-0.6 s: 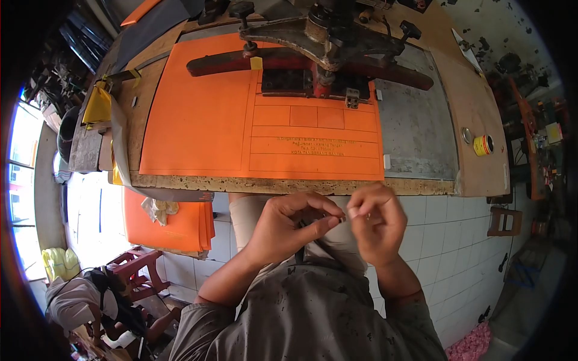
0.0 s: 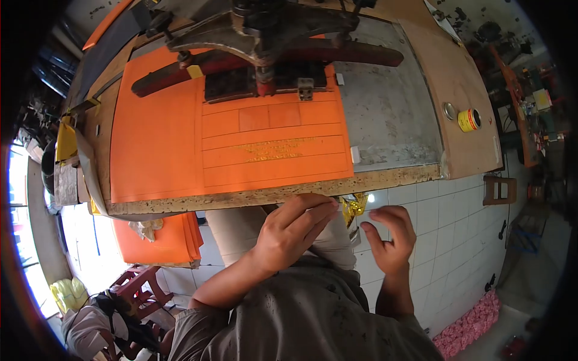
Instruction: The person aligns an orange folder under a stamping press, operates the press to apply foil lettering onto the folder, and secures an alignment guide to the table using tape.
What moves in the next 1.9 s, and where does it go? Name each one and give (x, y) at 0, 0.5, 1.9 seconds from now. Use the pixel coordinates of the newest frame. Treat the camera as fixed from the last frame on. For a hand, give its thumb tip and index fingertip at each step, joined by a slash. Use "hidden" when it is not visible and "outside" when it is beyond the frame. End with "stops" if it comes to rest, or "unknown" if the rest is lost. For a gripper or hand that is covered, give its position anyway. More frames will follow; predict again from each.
small white adhesive alignment guide: (339, 207) (340, 187) (339, 186)
left hand: (331, 216)/(333, 207) (329, 198)/(327, 181) (326, 189)/(325, 183)
right hand: (360, 224)/(368, 212) (349, 192)/(352, 183) (346, 199)/(346, 186)

